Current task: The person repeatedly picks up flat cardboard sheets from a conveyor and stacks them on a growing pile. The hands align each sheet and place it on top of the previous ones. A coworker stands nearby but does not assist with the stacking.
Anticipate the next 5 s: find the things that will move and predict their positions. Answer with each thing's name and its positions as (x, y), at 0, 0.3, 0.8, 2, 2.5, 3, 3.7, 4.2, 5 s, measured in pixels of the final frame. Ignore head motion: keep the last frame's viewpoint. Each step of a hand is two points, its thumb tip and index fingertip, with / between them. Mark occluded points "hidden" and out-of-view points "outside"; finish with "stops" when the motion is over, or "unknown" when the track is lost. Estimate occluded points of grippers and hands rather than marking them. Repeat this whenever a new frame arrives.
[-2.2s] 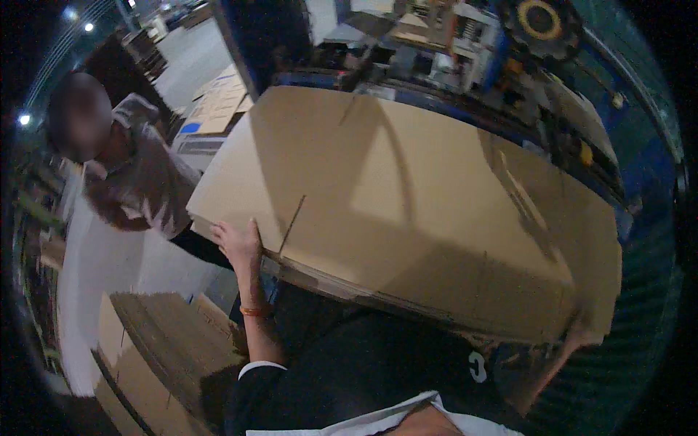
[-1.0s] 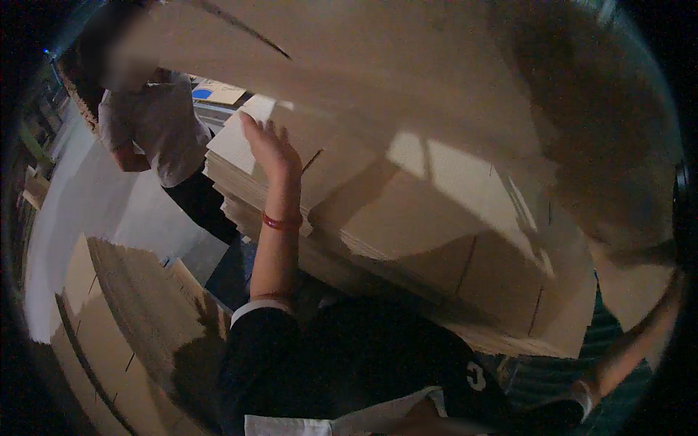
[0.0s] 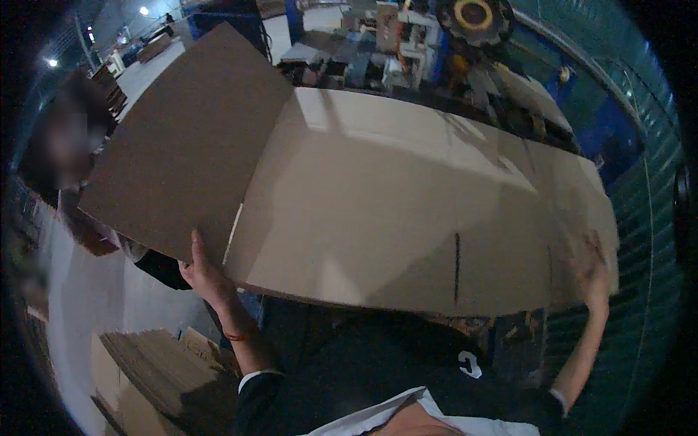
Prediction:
brown cardboard sheet: (376, 202) (398, 201) (399, 186) (423, 139) (423, 94) hidden hidden hidden hidden
brown cardboard sheet: (377, 227) (377, 227) (377, 227) (377, 227) (377, 227) (402, 197) (414, 212) (416, 176) (372, 57)
brown cardboard sheet: hidden hidden hidden hidden hidden hidden (252, 170) (252, 170) (394, 194)
left hand: (192, 235)/(192, 228) (207, 214)/(207, 208) (176, 162)/(173, 155) (325, 171)/(342, 146) (324, 142)/(307, 111) (184, 225)/(176, 227) (280, 259)/(279, 237) (318, 226)/(337, 201) (210, 234)/(193, 240)
right hand: (583, 252)/(592, 234) (570, 299)/(563, 298) (594, 259)/(598, 258) (486, 217)/(489, 192) (490, 189)/(495, 171) (581, 266)/(587, 265) (492, 311)/(494, 294) (473, 271)/(473, 237) (562, 273)/(575, 272)

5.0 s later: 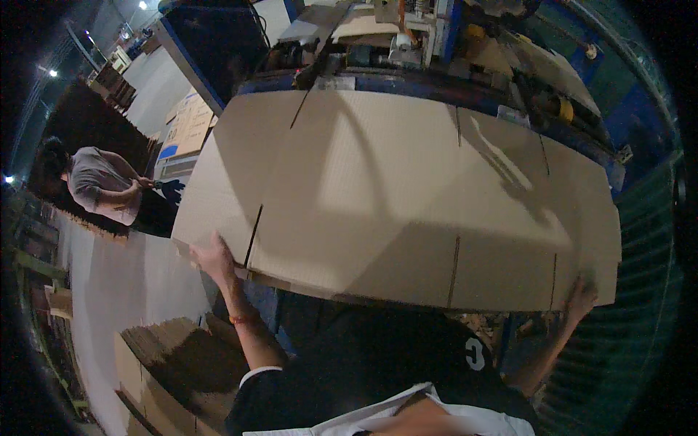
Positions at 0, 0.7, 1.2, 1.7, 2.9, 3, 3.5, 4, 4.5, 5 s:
brown cardboard sheet: (398, 196) (428, 211) (427, 215) (429, 127) hidden hidden hidden hidden hidden hidden
brown cardboard sheet: hidden hidden (235, 183) (235, 183) (420, 200) (424, 205) (416, 206) (426, 180) (419, 180) (426, 188)
left hand: (214, 233)/(198, 239) (180, 205)/(174, 197) (319, 280)/(339, 259) (333, 165)/(345, 138) (153, 215)/(165, 200) (149, 212)/(164, 192) (289, 267)/(310, 247) (288, 248)/(316, 220) (273, 123)/(269, 125) (281, 126)/(279, 131)
right hand: (581, 278)/(595, 279) (631, 280)/(632, 275) (487, 320)/(480, 309) (489, 207)/(490, 179) (624, 277)/(638, 264) (617, 291)/(631, 275) (487, 318)/(480, 310) (494, 294)/(495, 265) (561, 182)/(554, 186) (557, 192)/(560, 183)

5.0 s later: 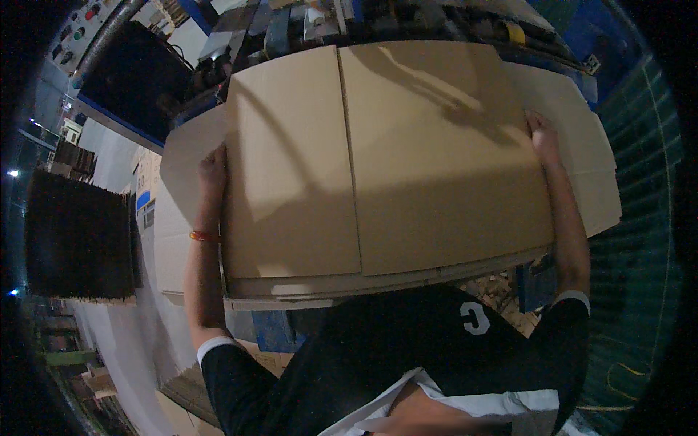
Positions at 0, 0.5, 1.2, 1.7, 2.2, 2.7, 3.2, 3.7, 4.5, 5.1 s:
brown cardboard sheet: (382, 158) (374, 156) (348, 86) (258, 29) hidden hidden hidden hidden hidden hidden
brown cardboard sheet: (180, 196) (180, 196) (180, 196) (289, 207) (286, 211) (329, 246) (378, 186) (390, 161) (381, 163) (365, 116)
left hand: (221, 146)/(223, 150) (297, 252)/(284, 204) (282, 115)/(269, 88) (185, 257)/(172, 273) (151, 237)/(120, 249) (162, 268)/(156, 258) (290, 274)/(304, 247) (211, 163)/(214, 165) (234, 149)/(218, 135) (277, 209)/(254, 166)
right hand: (529, 121)/(529, 110) (511, 233)/(515, 183) (477, 121)/(476, 92) (541, 170)/(552, 150) (593, 193)/(603, 190) (638, 234)/(647, 221) (480, 264)/(467, 257) (536, 122)/(531, 124) (526, 132)/(535, 107) (493, 188)/(491, 154)

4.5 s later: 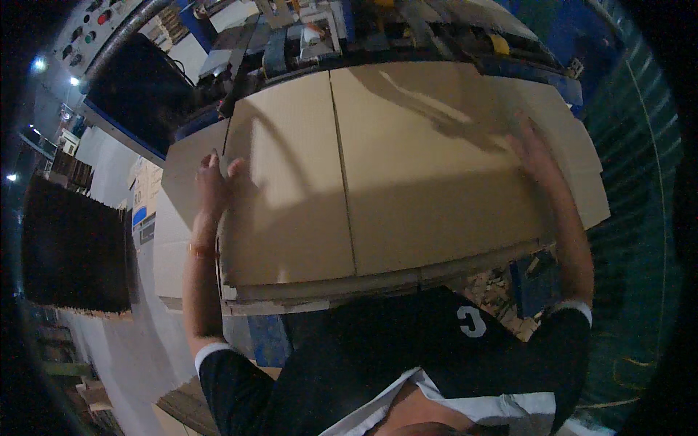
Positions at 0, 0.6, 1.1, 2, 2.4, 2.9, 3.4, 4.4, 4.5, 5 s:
brown cardboard sheet: (376, 172) (362, 128) (350, 50) hidden hidden hidden hidden hidden hidden hidden
brown cardboard sheet: (178, 213) (178, 213) (178, 213) (386, 179) (376, 205) (370, 156) (348, 70) hidden hidden hidden
brown cardboard sheet: hidden hidden hidden hidden (575, 183) (575, 183) (575, 183) (363, 173) (358, 192) (369, 177)
left hand: (236, 162)/(219, 149) (278, 218)/(256, 177) (253, 191)/(218, 161) (141, 280)/(135, 269) (211, 287)/(203, 268) (259, 252)/(266, 223) (261, 141)/(249, 115) (149, 268)/(150, 261) (153, 269)/(154, 262) (281, 275)/(291, 250)
right hand: (512, 138)/(520, 113) (483, 193)/(480, 160) (520, 158)/(527, 133) (603, 180)/(606, 175) (483, 291)/(483, 273) (452, 239)/(441, 216) (429, 118)/(428, 88) (614, 181)/(613, 173) (620, 206)/(626, 194) (470, 258)/(458, 250)

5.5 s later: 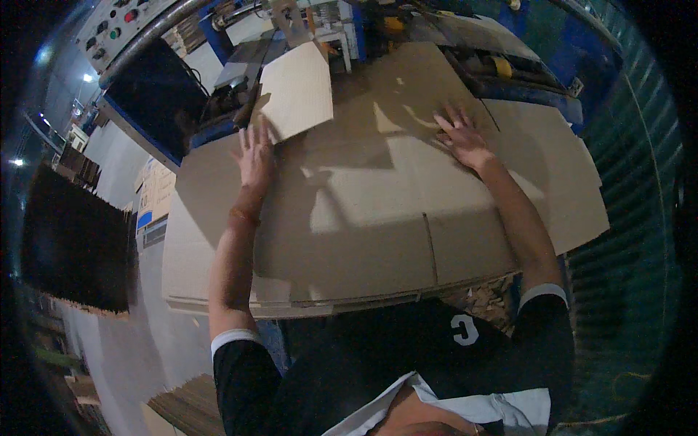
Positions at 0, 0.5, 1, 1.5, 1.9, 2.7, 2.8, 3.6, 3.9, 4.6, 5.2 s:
brown cardboard sheet: (365, 96) (353, 43) hidden hidden hidden hidden hidden hidden hidden hidden hidden
brown cardboard sheet: (376, 202) (377, 200) (379, 179) (375, 211) (370, 183) (383, 68) (383, 68) hidden hidden hidden hidden
brown cardboard sheet: hidden hidden (372, 277) (372, 277) (372, 277) (372, 277) (406, 186) (366, 192) (371, 212) (363, 140) (339, 63)
left hand: (275, 150)/(263, 120) (179, 276)/(168, 280) (106, 249)/(111, 238) (199, 282)/(184, 265) (298, 268)/(314, 243) (185, 212)/(162, 210) (189, 230)/(169, 230) (139, 269)/(135, 271) (221, 287)/(218, 270) (280, 215)/(289, 183) (190, 253)/(166, 270)
right hand: (438, 139)/(436, 112) (576, 221)/(588, 215) (611, 186)/(620, 189) (552, 256)/(558, 241) (458, 259)/(449, 235) (552, 173)/(555, 173) (575, 208)/(595, 213) (630, 155)/(640, 142) (490, 287)/(488, 276) (455, 198)/(446, 171) (555, 203)/(573, 187)

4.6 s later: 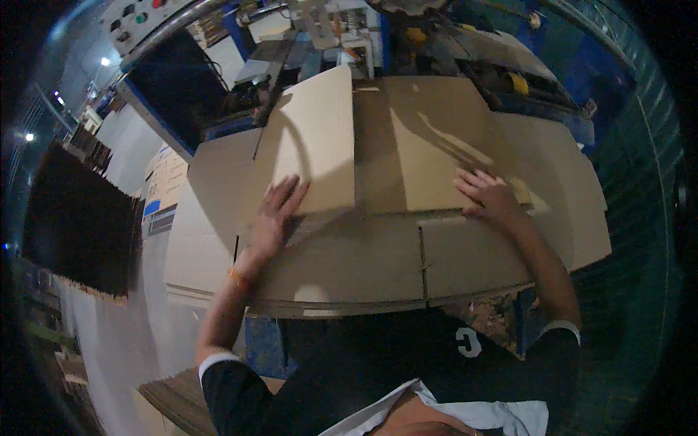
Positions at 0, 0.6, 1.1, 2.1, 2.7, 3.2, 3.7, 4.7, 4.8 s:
brown cardboard sheet: (382, 147) (362, 69) hidden hidden hidden hidden hidden hidden hidden
brown cardboard sheet: (382, 245) (382, 245) (372, 207) (358, 217) (392, 202) (391, 122) (397, 67) hidden hidden
brown cardboard sheet: hidden hidden hidden hidden (210, 223) (210, 223) (420, 205) (388, 212) (388, 215)
left hand: (294, 214)/(306, 183) (199, 244)/(172, 258) (173, 244)/(157, 236) (169, 244)/(173, 234) (301, 275)/(313, 252) (307, 161)/(302, 132) (187, 258)/(163, 258) (264, 294)/(268, 273) (273, 294)/(284, 272)
right hand: (466, 211)/(459, 184) (562, 222)/(580, 208) (582, 227)/(597, 222) (625, 220)/(635, 214) (478, 285)/(471, 268) (441, 176)/(439, 149) (573, 233)/(591, 234) (477, 301)/(468, 293) (475, 300)/(466, 292)

